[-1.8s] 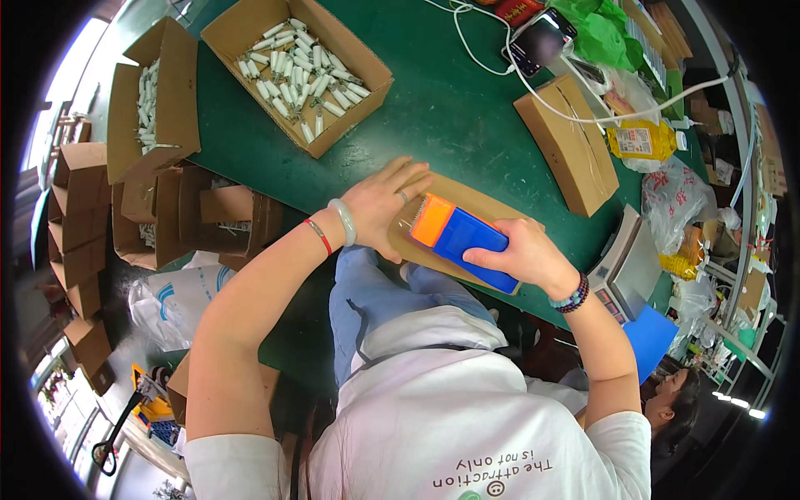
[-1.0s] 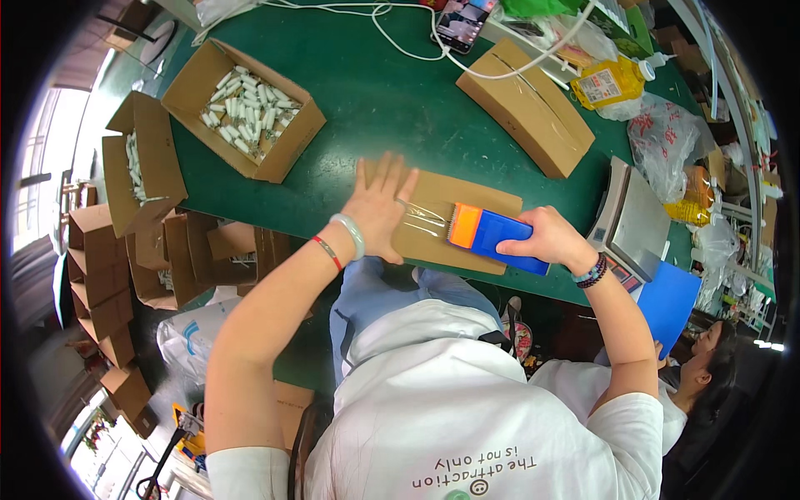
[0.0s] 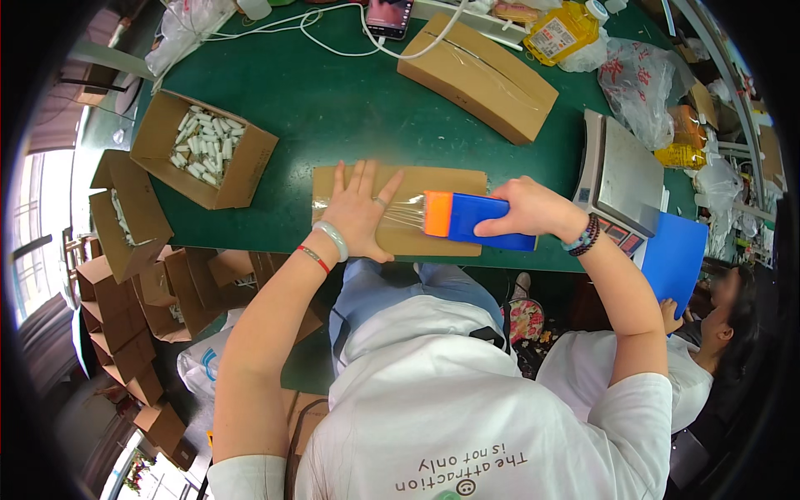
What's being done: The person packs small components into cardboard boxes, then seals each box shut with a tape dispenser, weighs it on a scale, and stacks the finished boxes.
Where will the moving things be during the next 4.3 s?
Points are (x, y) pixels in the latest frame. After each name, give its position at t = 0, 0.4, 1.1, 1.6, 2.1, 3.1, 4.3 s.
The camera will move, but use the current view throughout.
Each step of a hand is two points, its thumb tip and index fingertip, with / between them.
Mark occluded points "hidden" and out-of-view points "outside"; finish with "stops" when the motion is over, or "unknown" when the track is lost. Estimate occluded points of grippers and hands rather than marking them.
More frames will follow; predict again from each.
orange and blue tape dispenser: (475, 219) (507, 221) (535, 227) (543, 225) (521, 226) (529, 196) (529, 196)
closed taped cardboard box: (398, 211) (399, 211) (398, 211) (399, 211) (399, 210) (395, 209) (447, 203)
left hand: (386, 254)/(397, 169) (393, 257)/(407, 171) (429, 256)/(446, 175) unknown
right hand: (480, 236)/(499, 217) (515, 233)/(527, 220) (547, 242)/(555, 228) (552, 238)/(559, 227) (515, 237)/(534, 226) (445, 194)/(467, 157) (521, 215)/(542, 187)

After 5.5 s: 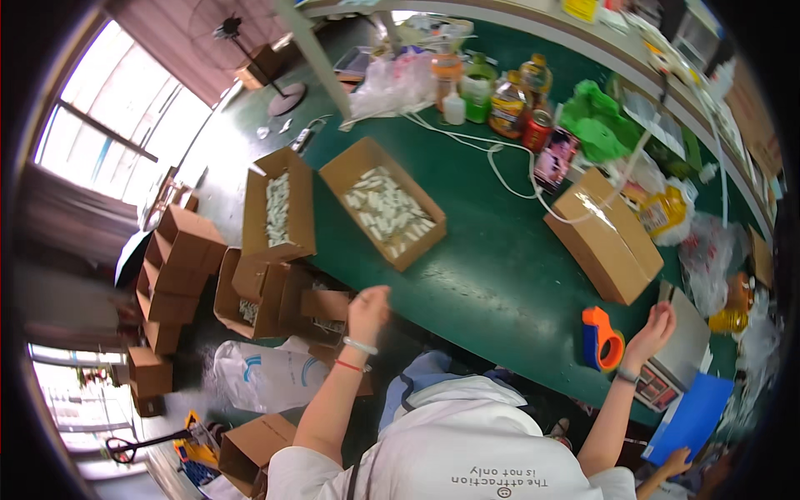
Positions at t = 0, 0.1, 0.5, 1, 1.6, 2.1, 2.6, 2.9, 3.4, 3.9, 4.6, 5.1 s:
cardboard box full of white components: (279, 207) (279, 207) (279, 207) (303, 228) (391, 288) (680, 357) (688, 339) (681, 338) stops
open cardboard box partly filled with white components: (384, 204) (384, 204) (384, 204) (414, 157) (429, 148) stops
digital weighing scale: (672, 350) (672, 350) (672, 350) (672, 350) (672, 350) (672, 350) (672, 350) (672, 350) (672, 350) (672, 350) (642, 371) (635, 372)
left hand: (383, 292)/(389, 291) (343, 270)/(351, 272) (293, 236)/(276, 231) (317, 285)/(310, 294) (317, 325)/(323, 313) (647, 358)/(652, 342) (673, 339)/(666, 330) (669, 345)/(645, 344) (545, 405)/(544, 390) (548, 402)/(551, 387) (635, 307)/(631, 320) (630, 307)/(633, 316)
right hand: (661, 308)/(661, 300) (600, 304)/(600, 293) (408, 316)/(410, 283) (438, 209)/(449, 198) (464, 274)/(470, 282) (710, 380)/(710, 386) (715, 357)/(716, 360) (729, 375)/(726, 379) (633, 418)/(622, 430) (633, 413)/(622, 423) (678, 377)/(672, 369) (675, 375)/(669, 367)

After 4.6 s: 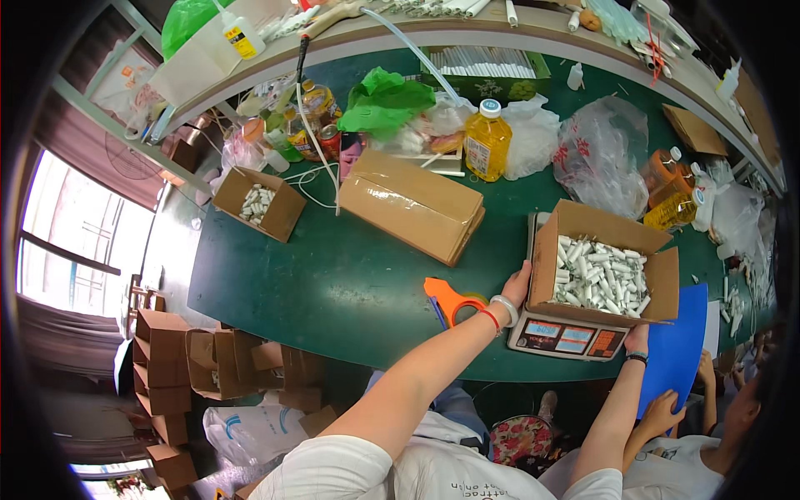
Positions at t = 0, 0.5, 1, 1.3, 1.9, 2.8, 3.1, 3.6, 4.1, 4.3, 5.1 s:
orange and blue tape dispenser: (455, 306) (455, 306) (455, 306) (441, 314) (374, 290) (382, 295) stops
open cardboard box partly filled with white components: (259, 204) (259, 204) (259, 204) (259, 204) (259, 204) (259, 204) (259, 204) (253, 207) (274, 278) (300, 300) (703, 325)
digital weighing scale: (572, 319) (552, 326) (540, 329) (535, 323) stops
left hand: (515, 255)/(527, 271) (497, 259)/(513, 267) (477, 268)/(483, 268) (452, 347)/(457, 299) (383, 314)/(379, 271) (316, 280)/(323, 267) (290, 264)/(292, 259) (215, 212)/(208, 221) (216, 285)/(221, 275) (220, 299)/(228, 289) (544, 242)/(570, 198)
right hand: (639, 303)/(628, 297) (628, 304)/(617, 298) (628, 307)/(618, 300) (576, 376)/(566, 374) (448, 381)/(449, 379) (415, 259)/(450, 253) (379, 327)/(381, 322) (272, 224)/(293, 221) (330, 314)/(333, 297) (356, 367)/(384, 330) (695, 453)/(713, 415)

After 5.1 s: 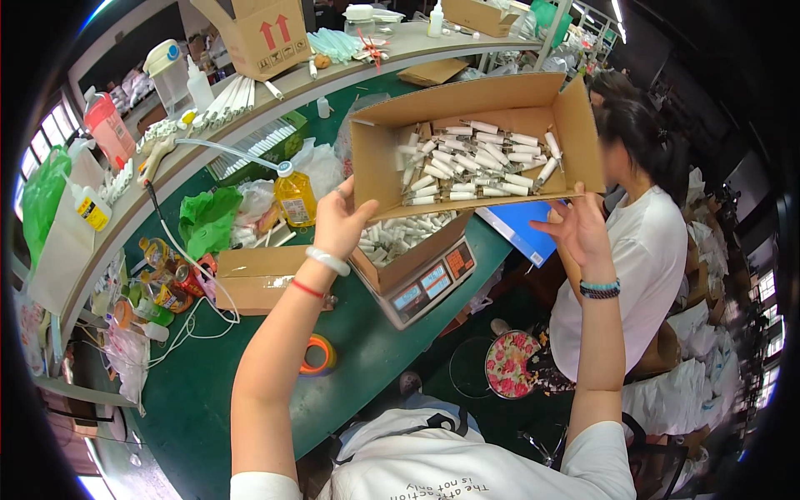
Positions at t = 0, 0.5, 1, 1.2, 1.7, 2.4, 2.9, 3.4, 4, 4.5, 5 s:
open cardboard box partly filled with white components: (475, 147) (452, 154) (452, 158) (453, 165) (458, 167) (460, 158) (462, 155) (468, 144) (280, 340) (193, 425) (199, 422)
left hand: (373, 204)/(368, 173) (379, 182)/(372, 178) (382, 177)/(379, 179) (382, 172)/(379, 175) (385, 169)/(382, 172) (386, 165)/(383, 168) (389, 161)/(387, 164) (395, 144)/(388, 145) (213, 407)/(178, 369) (192, 474)/(174, 463) (163, 435)/(155, 429)
right hand: (572, 193)/(559, 175) (539, 166)/(543, 125) (531, 157)/(532, 114) (538, 155)/(539, 112) (541, 154)/(542, 107) (542, 151)/(541, 105) (543, 148)/(545, 101) (564, 139)/(561, 107) (395, 337)/(386, 300) (258, 433)/(254, 413) (454, 312)/(455, 310)

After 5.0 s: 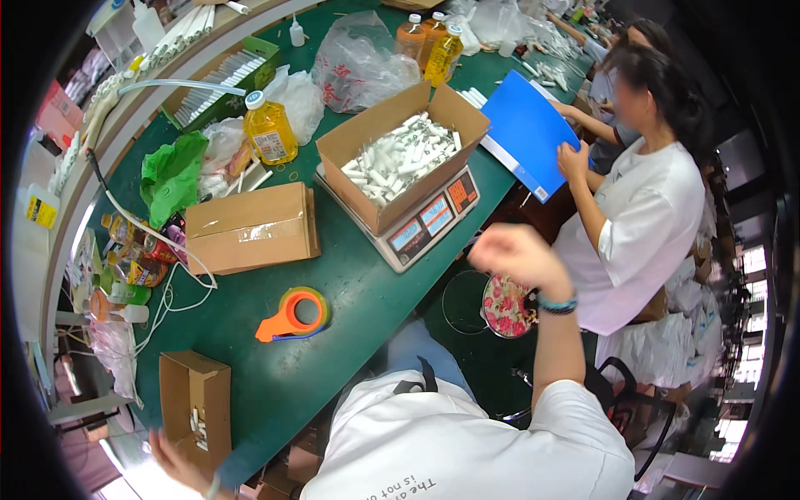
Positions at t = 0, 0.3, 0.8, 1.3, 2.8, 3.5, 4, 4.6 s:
cardboard box full of white components: (401, 156) (401, 156) (408, 159) (293, 420) (292, 402) (287, 411) stops
left hand: (164, 434)/(155, 427) (318, 216)/(305, 211) (341, 219)/(312, 188) (264, 463)/(243, 439) (310, 429)/(277, 402) (270, 450)/(263, 439) (291, 446)/(294, 444) (298, 430)/(291, 428)
right hand: (475, 261)/(474, 258) (497, 107)/(505, 108) (494, 117)/(500, 118) (350, 370)/(363, 366) (315, 404)/(288, 378) (310, 403)/(278, 390) (307, 399)/(287, 386) (304, 401)/(287, 388)

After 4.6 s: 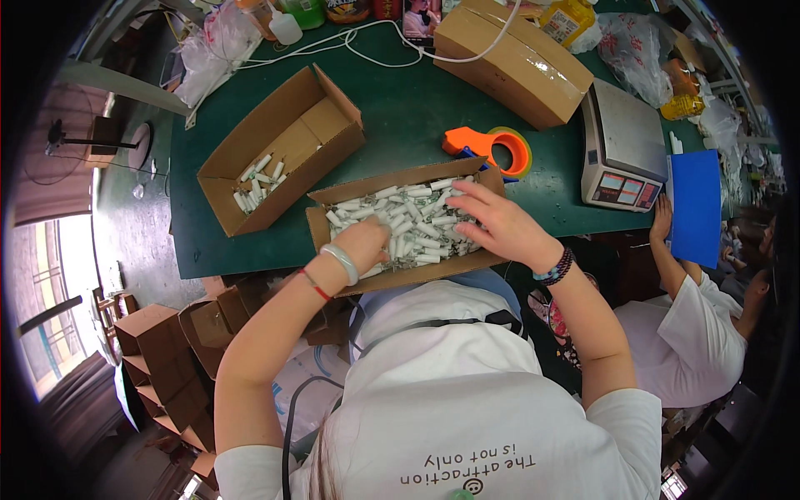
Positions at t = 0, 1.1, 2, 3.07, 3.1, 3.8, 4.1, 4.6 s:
left hand: (384, 258)/(376, 251) (343, 269)/(343, 251) (361, 242)/(353, 241) (349, 242)/(346, 219) (355, 242)/(351, 218) (373, 256)/(370, 219) (391, 284)/(385, 220) (399, 260)/(402, 207)
right hand: (461, 228)/(454, 202) (465, 222)/(467, 195) (484, 231)/(483, 208) (471, 226)/(476, 188) (466, 226)/(474, 182) (468, 222)/(463, 204) (475, 248)/(467, 213) (454, 237)/(445, 217)

